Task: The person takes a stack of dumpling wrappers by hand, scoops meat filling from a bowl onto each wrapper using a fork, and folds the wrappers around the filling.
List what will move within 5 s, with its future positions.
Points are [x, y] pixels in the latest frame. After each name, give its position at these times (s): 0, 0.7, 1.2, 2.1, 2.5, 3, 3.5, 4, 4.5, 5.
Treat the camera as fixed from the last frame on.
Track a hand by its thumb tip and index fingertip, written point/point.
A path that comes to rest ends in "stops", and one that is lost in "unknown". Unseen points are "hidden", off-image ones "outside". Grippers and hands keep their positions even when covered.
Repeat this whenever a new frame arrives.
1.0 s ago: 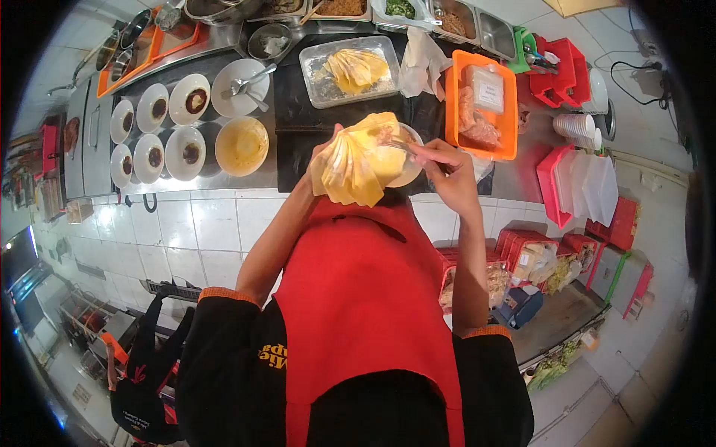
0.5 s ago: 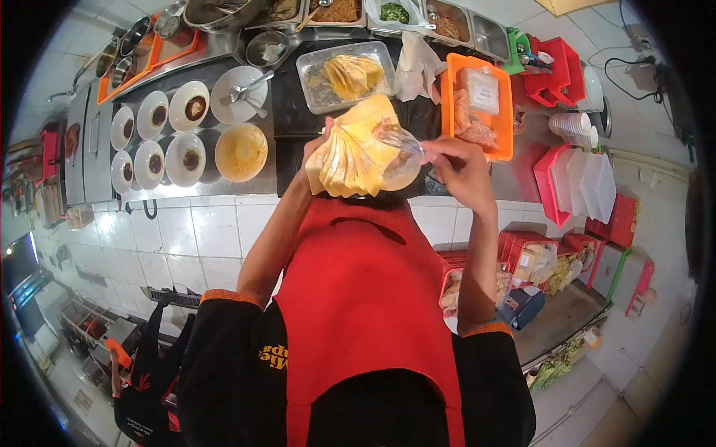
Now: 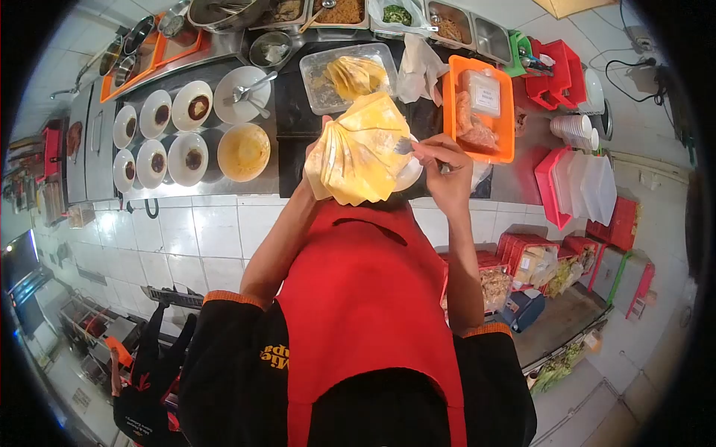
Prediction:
stack of yellow dumpling wrappers: [358, 151] [364, 164] [368, 172] [340, 94] [346, 45] [346, 29] [302, 89] [329, 147] [329, 141] [329, 141]
metal fork: [416, 149] [429, 147] [425, 161] [432, 118] [400, 30] [372, 21] [433, 93] [426, 134] [418, 135] [424, 140]
single yellow dumpling wrapper: hidden hidden hidden [405, 138] [383, 48] [403, 81] [418, 109] [410, 150] [399, 144] [400, 143]
left hand: [324, 119]/[363, 119] [335, 127]/[369, 135] [344, 136]/[381, 146] [306, 74]/[345, 70] [297, 30]/[345, 21] [314, 22]/[348, 17] [288, 91]/[297, 84] [319, 146]/[316, 143] [402, 167]/[399, 155] [396, 158]/[399, 154]
right hand: [422, 154]/[414, 142] [440, 160]/[435, 153] [422, 173]/[423, 166] [426, 134]/[422, 138] [395, 41]/[393, 46] [370, 34]/[366, 42] [425, 102]/[425, 107] [422, 145]/[421, 151] [413, 149]/[412, 153] [417, 148]/[414, 153]

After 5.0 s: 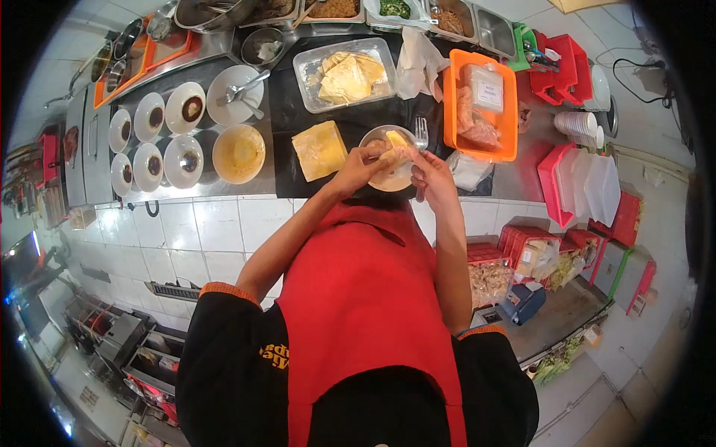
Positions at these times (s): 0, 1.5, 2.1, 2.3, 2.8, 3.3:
metal fork: [422, 141] [396, 175] [399, 175] stops
single yellow dumpling wrapper: [397, 143] [344, 95] [347, 78] stops
left hand: [392, 161]/[396, 156] [350, 106]/[348, 97] [381, 127]/[388, 129] [383, 147]/[384, 150] [373, 142]/[368, 148] [321, 131]/[324, 128]
right hand: [415, 150]/[411, 155] [400, 179]/[402, 178] [405, 181]/[406, 178] [407, 183]/[407, 180] [407, 182]/[407, 178] [410, 185]/[411, 176]

